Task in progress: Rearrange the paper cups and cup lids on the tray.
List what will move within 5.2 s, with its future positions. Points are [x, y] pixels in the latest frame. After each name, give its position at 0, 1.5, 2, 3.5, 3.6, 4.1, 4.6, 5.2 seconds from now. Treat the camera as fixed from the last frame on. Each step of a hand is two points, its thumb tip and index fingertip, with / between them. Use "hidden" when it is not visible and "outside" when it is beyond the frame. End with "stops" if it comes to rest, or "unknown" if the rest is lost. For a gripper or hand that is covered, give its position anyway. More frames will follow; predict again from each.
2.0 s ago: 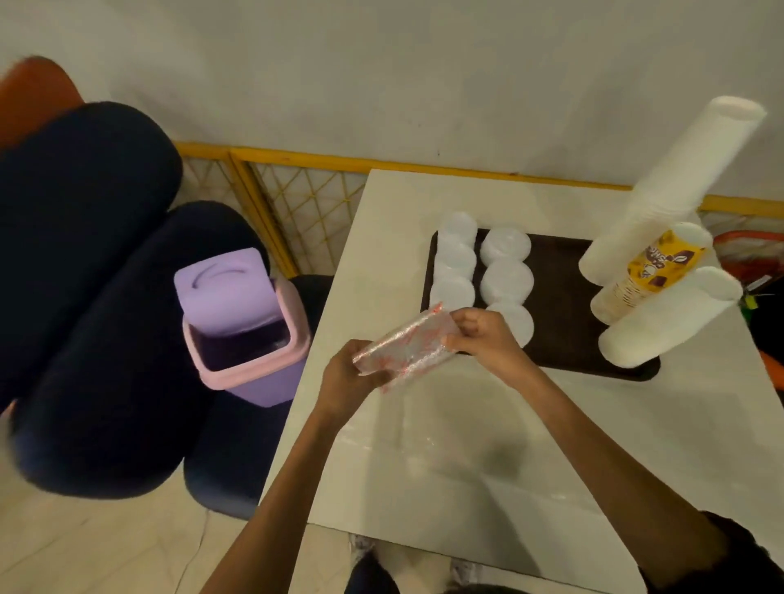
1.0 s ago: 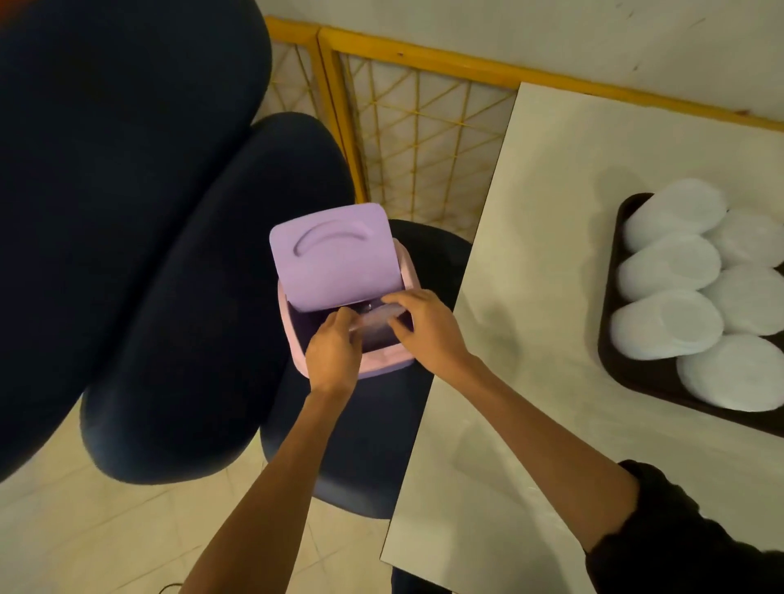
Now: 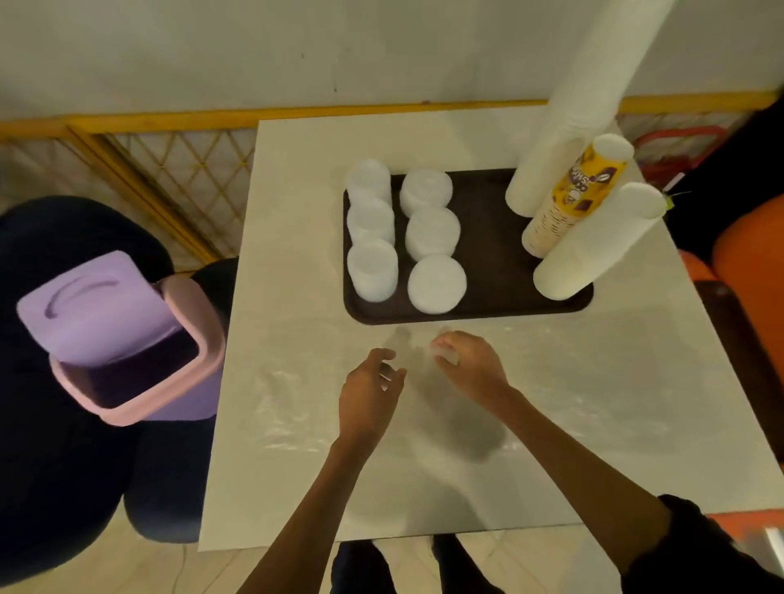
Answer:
clear crinkled plastic sleeve: [472, 392] [548, 327] [524, 316] [539, 282] [536, 285] [535, 303] [525, 332] [535, 337]
left hand: [402, 364]/[393, 350] [406, 324]/[434, 352] [454, 261]/[424, 248] [472, 264]/[471, 243] [476, 275]/[476, 260] [472, 283]/[475, 277] [448, 281]/[461, 292] [477, 311]/[473, 305]
right hand: [435, 347]/[432, 338] [555, 235]/[547, 234] [585, 241]/[573, 240] [590, 244]/[576, 215] [590, 248]/[574, 219] [584, 277]/[568, 247] [613, 262]/[588, 261] [561, 308]/[559, 281]

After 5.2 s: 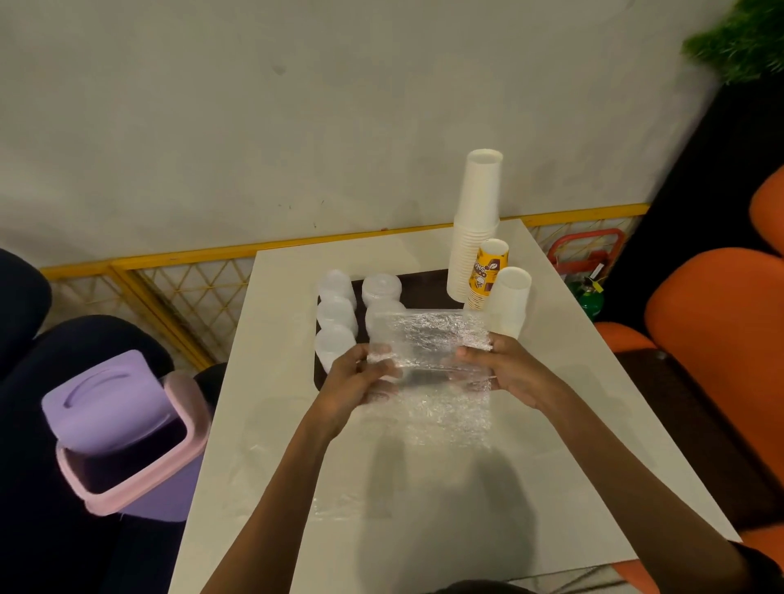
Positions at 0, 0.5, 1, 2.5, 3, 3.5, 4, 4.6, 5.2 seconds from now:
clear crinkled plastic sleeve: [431, 371] [421, 379] [391, 387] [146, 431] [151, 427] hidden hidden hidden hidden
clear crinkled plastic sleeve: hidden hidden hidden hidden hidden [418, 482] [418, 482] [434, 476] [420, 410]
left hand: [391, 358]/[389, 355] [376, 374]/[383, 366] [344, 398]/[355, 375] [126, 447]/[138, 432] [168, 432]/[170, 423] [311, 428]/[308, 418] [384, 433]/[379, 422] [368, 439]/[369, 433] [348, 364]/[357, 379]
right hand: [451, 350]/[453, 334] [462, 367]/[450, 346] [418, 377]/[410, 368] [140, 429]/[146, 417] [171, 428]/[178, 414] [354, 422]/[351, 408] [431, 415]/[421, 393] [421, 409]/[420, 413] [410, 342]/[407, 346]

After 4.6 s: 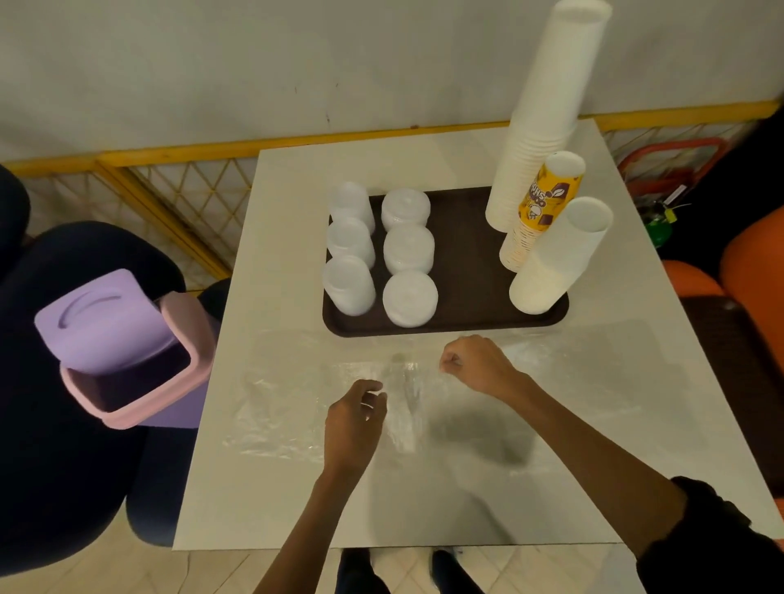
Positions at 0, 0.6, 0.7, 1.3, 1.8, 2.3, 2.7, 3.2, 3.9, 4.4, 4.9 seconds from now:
clear crinkled plastic sleeve: [447, 404] [440, 349] [443, 338] [445, 284] [444, 270] [439, 258] [450, 255] [449, 274] [445, 303] [463, 291] [455, 283]
left hand: [379, 393]/[380, 385] [355, 323]/[367, 341] [332, 308]/[353, 320] [409, 278]/[421, 295] [387, 188]/[381, 213] [389, 140]/[377, 175] [429, 235]/[421, 219] [429, 262]/[422, 255] [397, 262]/[410, 263] [399, 242]/[421, 250] [426, 288]/[420, 282]
right hand: [442, 361]/[440, 363] [438, 303]/[433, 304] [449, 272]/[444, 275] [527, 190]/[515, 186] [542, 172]/[519, 181] [520, 197]/[526, 148] [546, 185]/[554, 145] [511, 261]/[499, 247] [542, 248]/[489, 264] [504, 268]/[499, 256] [502, 288]/[497, 271]

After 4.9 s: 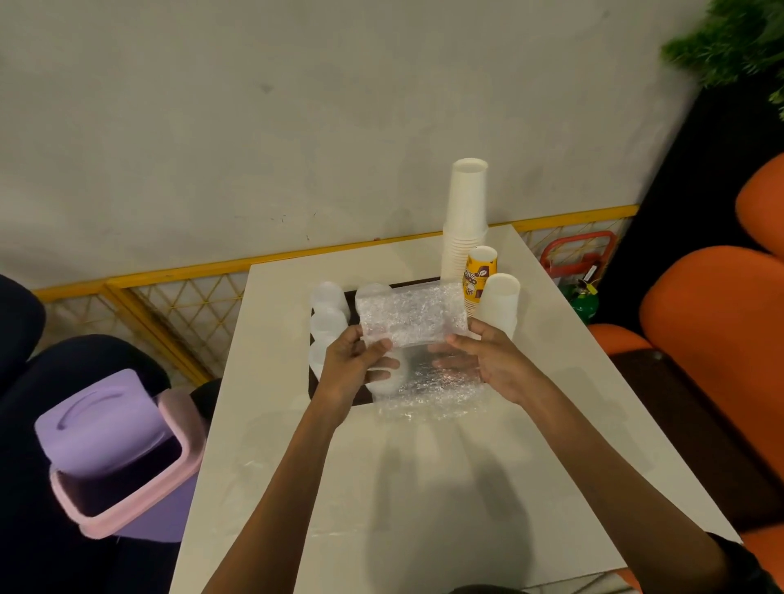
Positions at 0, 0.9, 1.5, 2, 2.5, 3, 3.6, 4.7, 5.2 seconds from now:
clear crinkled plastic sleeve: [416, 347] [419, 364] [365, 382] [215, 416] [130, 448] [148, 457] [159, 456] [159, 456] hidden
large translucent plastic bag: [294, 484] [294, 484] [294, 484] [294, 484] [294, 484] [294, 484] [294, 484] [261, 474] [267, 480]
left hand: [389, 342]/[384, 337] [360, 347]/[376, 341] [350, 416]/[333, 401] [193, 427]/[183, 417] [90, 455]/[93, 442] [122, 469]/[120, 454] [227, 471]/[205, 464] [214, 472]/[201, 470] [261, 447]/[266, 436]
right hand: [443, 336]/[438, 326] [439, 355]/[440, 337] [382, 363]/[383, 355] [213, 405]/[212, 404] [109, 426]/[118, 415] [134, 451]/[139, 429] [245, 442]/[248, 429] [248, 435]/[254, 405] [286, 393]/[271, 368]

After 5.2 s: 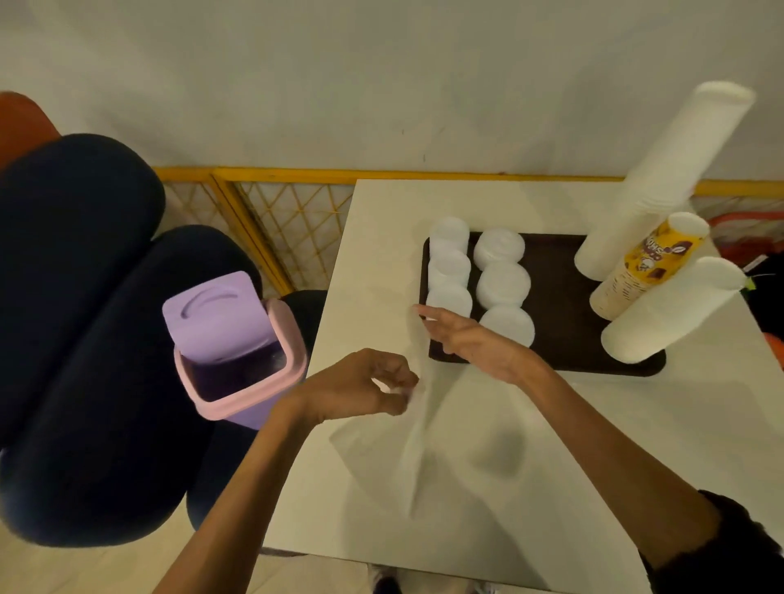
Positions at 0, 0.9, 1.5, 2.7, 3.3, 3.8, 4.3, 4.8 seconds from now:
large translucent plastic bag: [392, 429] [578, 394] [638, 423] [700, 462] [712, 478] [778, 441] outside outside
left hand: [407, 404]/[417, 397] [567, 346]/[550, 326] [642, 366]/[641, 371] [729, 392]/[719, 387] [747, 394]/[733, 382] [773, 360]/[765, 360] outside outside
right hand: [432, 349]/[410, 313] [682, 324]/[661, 307] [755, 433]/[746, 431] outside outside outside outside outside

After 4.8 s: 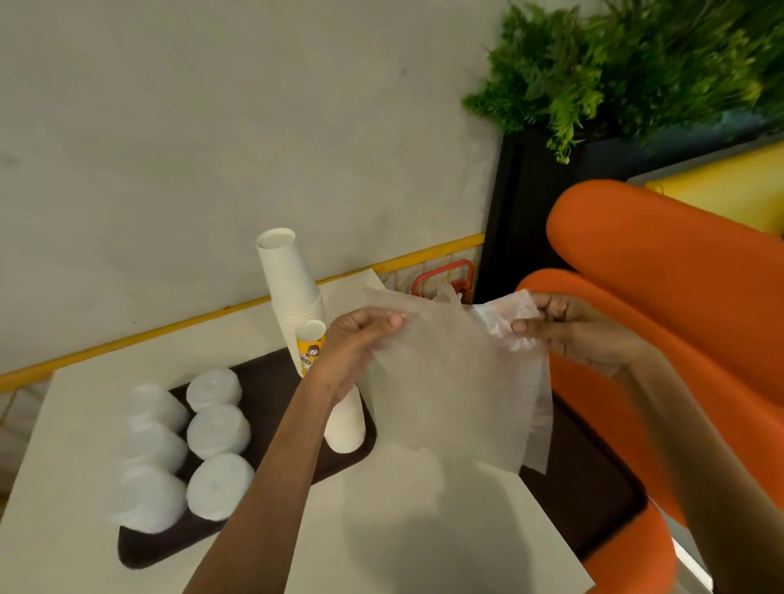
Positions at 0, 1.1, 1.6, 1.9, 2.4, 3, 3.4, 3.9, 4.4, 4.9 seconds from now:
large translucent plastic bag: [453, 380] [296, 395] [173, 428] [186, 477] [229, 509] [201, 495] [169, 491] [127, 452] [119, 486] [189, 490]
translucent plastic sheet: [457, 383] [315, 386] [215, 410] [226, 452] [263, 479] [236, 467] [210, 461] [177, 422] [174, 451] [230, 460]
left hand: [401, 323]/[407, 319] [205, 351]/[190, 358] [46, 324]/[4, 310] outside/[100, 381] [137, 485]/[162, 471] [87, 471]/[103, 461] [75, 465]/[87, 457] outside/[15, 399] outside [61, 435]/[94, 440]
right hand: [512, 328]/[494, 317] [369, 322]/[351, 304] [233, 431]/[235, 411] [242, 408]/[230, 408] [274, 416]/[263, 414] [277, 415]/[285, 417] [270, 408]/[254, 412] [246, 377]/[236, 396] [202, 393]/[239, 366] [241, 465]/[240, 441]

